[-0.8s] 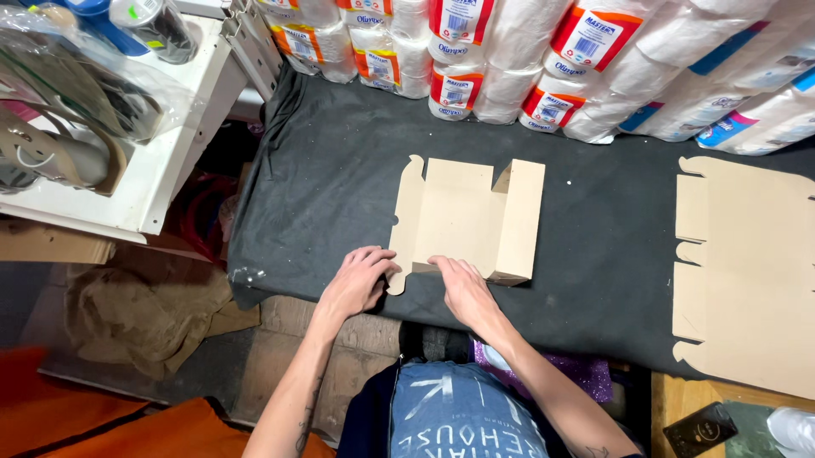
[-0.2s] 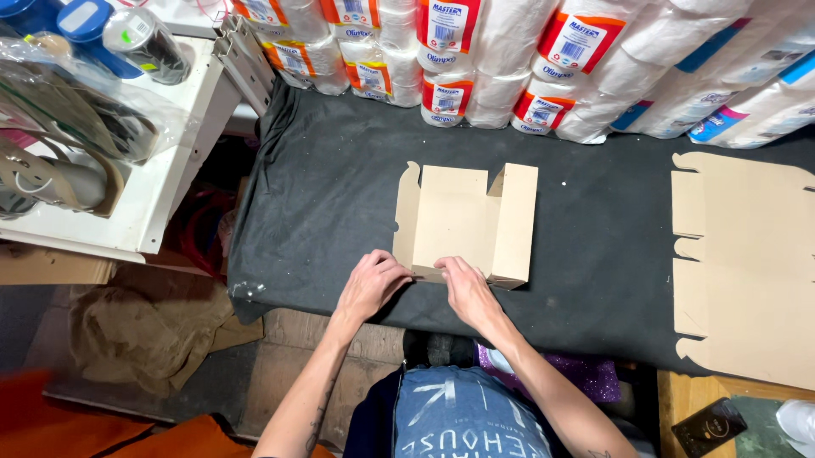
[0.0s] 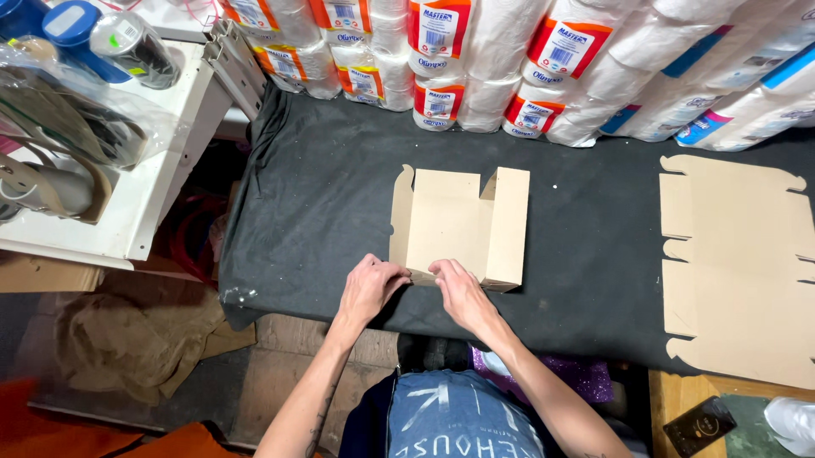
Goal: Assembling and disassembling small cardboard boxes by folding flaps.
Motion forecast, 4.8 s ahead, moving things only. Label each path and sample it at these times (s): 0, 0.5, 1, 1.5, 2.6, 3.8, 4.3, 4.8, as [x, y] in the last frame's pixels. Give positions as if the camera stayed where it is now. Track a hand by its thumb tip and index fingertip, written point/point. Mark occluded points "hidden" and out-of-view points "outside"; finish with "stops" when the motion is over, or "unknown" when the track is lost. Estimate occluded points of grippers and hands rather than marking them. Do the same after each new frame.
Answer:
small brown folding cardboard box: [460, 228] [464, 227] [421, 236] [449, 223] [461, 210] [459, 214] [469, 219] [476, 215]
left hand: [407, 279]/[407, 277] [419, 283]/[415, 275] [373, 279]/[377, 271] [465, 300]/[463, 286] [469, 268]/[464, 275] [461, 287]/[479, 280] [438, 259]/[410, 217] [466, 271]/[468, 237]
right hand: [439, 280]/[430, 271] [438, 284]/[429, 279] [459, 301]/[445, 304] [472, 309]/[460, 264] [500, 282]/[498, 280] [511, 258]/[525, 255] [484, 260]/[511, 237] [465, 250]/[508, 226]

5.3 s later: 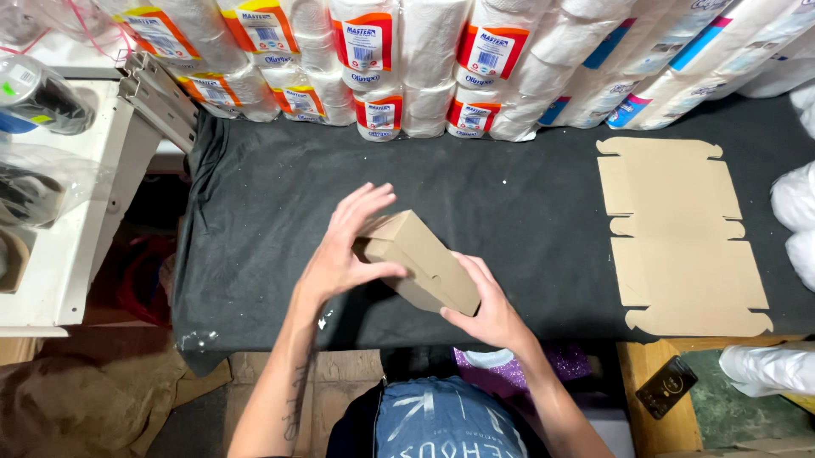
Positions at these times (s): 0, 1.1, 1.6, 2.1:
small brown folding cardboard box: [419, 263] [649, 362] outside outside
left hand: [408, 266]/[384, 192] [460, 333]/[479, 303] unknown
right hand: [443, 309]/[456, 249] [653, 433]/[651, 407] outside outside

